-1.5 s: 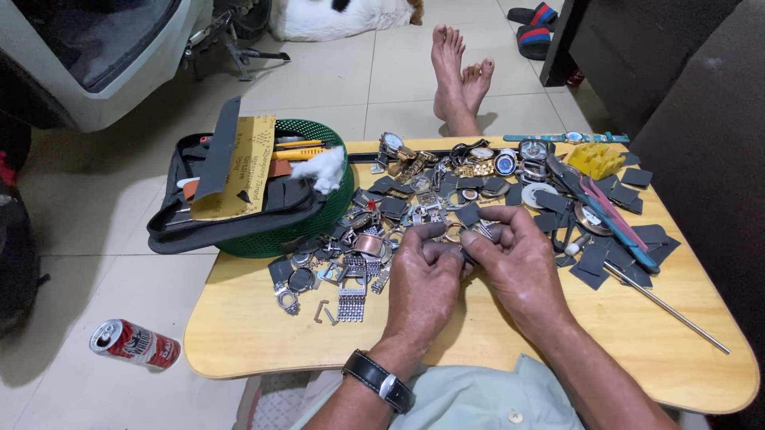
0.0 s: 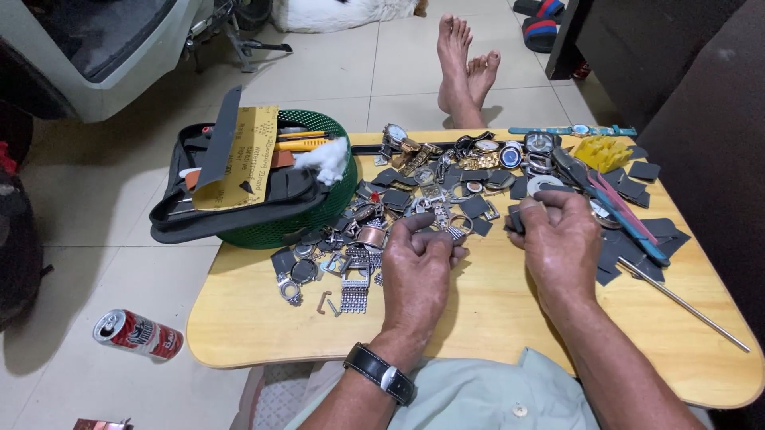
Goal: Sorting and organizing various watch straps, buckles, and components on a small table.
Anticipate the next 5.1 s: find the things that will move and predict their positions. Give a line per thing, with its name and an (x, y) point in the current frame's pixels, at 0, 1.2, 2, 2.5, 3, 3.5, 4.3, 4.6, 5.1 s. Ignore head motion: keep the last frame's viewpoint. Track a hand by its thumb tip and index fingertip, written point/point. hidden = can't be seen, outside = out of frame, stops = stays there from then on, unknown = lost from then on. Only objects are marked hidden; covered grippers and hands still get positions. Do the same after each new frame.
small dark gray sandpaper piece: (515, 222) (463, 246) (470, 227) (464, 231) (469, 232) (458, 245) (468, 236) (466, 236) (483, 223)
left hand: (441, 242)/(431, 219) (448, 242)/(444, 217) (452, 241)/(446, 215) (454, 242)/(444, 218) (451, 244)/(443, 219) (447, 242)/(441, 219) (448, 242)/(441, 219) (448, 242)/(440, 218) (441, 241)/(454, 224)
right hand: (530, 204)/(544, 197) (455, 229)/(462, 218) (472, 209)/(483, 201) (463, 214)/(472, 203) (472, 215)/(483, 201) (460, 226)/(478, 203) (467, 216)/(483, 201) (468, 219)/(484, 202) (487, 208)/(499, 199)

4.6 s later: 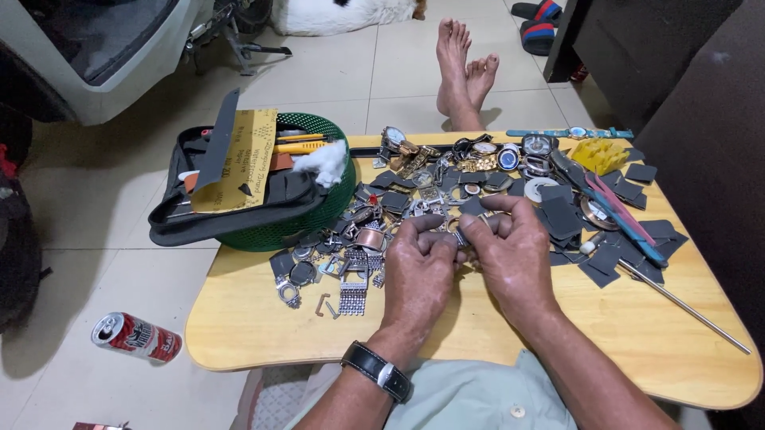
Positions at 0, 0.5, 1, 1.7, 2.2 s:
silver metal link watch band: (459, 238) (465, 233) (475, 231) (456, 237) (458, 233)
small dark gray sandpaper piece: (465, 236) (483, 224) (486, 225) (467, 233) (471, 224)
left hand: (447, 243)/(439, 219) (440, 242)/(453, 225) (466, 258)/(471, 238) (453, 245)/(466, 234) (460, 244)/(469, 233)
right hand: (467, 219)/(483, 203) (487, 208)/(498, 200) (488, 206)/(500, 200) (456, 218)/(463, 215) (463, 215)/(476, 209)

